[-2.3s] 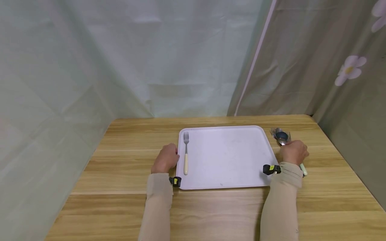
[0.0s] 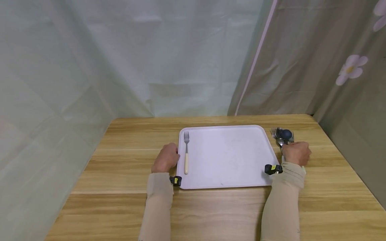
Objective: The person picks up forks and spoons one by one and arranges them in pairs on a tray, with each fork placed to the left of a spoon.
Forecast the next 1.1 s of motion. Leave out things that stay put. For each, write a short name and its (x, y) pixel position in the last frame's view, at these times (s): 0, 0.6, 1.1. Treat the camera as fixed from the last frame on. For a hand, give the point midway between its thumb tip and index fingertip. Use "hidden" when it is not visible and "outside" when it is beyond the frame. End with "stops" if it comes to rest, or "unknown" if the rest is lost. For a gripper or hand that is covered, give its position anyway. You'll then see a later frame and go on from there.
black spoon: (291, 149) (285, 147) (278, 145)
right hand: (282, 148) (278, 146) (273, 144)

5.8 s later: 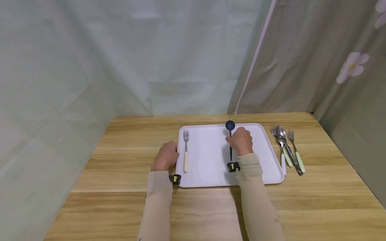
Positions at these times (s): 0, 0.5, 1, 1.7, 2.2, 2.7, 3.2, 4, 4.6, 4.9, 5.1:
black spoon: (230, 141) (226, 141) (221, 142) (214, 143) (211, 144) (206, 146) (202, 148) (198, 149) (196, 150) stops
right hand: (224, 140) (219, 140) (214, 141) (206, 143) (203, 144) (199, 147) (195, 148) (192, 150) (190, 151) stops

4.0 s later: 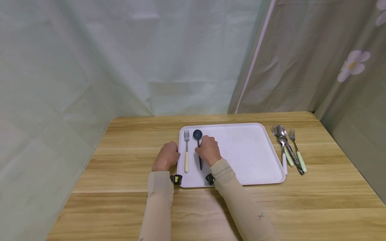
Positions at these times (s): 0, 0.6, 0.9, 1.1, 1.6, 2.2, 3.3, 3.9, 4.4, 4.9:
right hand: (193, 150) (191, 151) (189, 151) (188, 151) (188, 151) (187, 151) (196, 146) (200, 144) (204, 143) (208, 141)

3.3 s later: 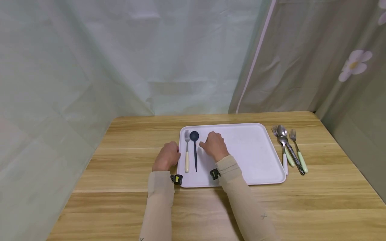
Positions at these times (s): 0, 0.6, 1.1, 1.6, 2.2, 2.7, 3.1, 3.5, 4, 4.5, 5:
right hand: (197, 146) (200, 144) (204, 143) (209, 141) (214, 140) (218, 139) (223, 138) (225, 138) (228, 137) (235, 138) (242, 137)

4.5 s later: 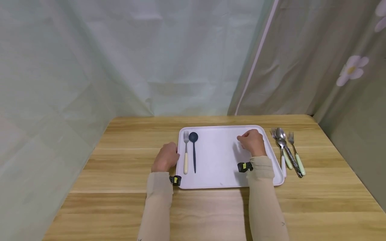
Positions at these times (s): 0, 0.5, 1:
right hand: (234, 140) (241, 139) (248, 139)

